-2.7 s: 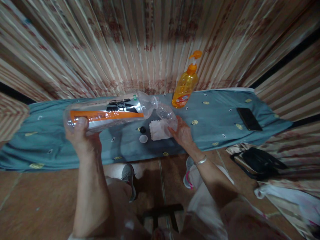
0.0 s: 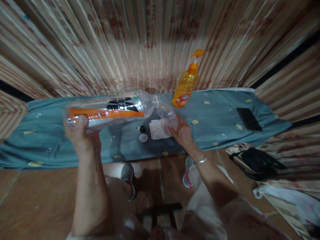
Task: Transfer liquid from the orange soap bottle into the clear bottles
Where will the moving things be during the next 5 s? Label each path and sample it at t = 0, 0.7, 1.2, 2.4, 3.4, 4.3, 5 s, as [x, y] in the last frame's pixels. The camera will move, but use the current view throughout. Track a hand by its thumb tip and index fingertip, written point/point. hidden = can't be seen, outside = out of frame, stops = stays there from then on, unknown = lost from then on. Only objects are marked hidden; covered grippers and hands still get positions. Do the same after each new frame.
left hand: [89, 118]/[82, 104] [89, 117]/[86, 106] [89, 118]/[82, 106] [89, 118]/[83, 107] [88, 116]/[84, 107] [89, 118]/[83, 111] [88, 118]/[80, 108]

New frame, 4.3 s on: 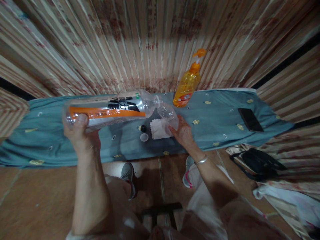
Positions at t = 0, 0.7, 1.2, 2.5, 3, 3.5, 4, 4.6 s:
left hand: [90, 117]/[85, 110] [89, 117]/[82, 107] [89, 116]/[81, 103] [90, 117]/[82, 107] [89, 116]/[83, 104] [89, 116]/[83, 105] [89, 117]/[81, 107] [90, 117]/[78, 102]

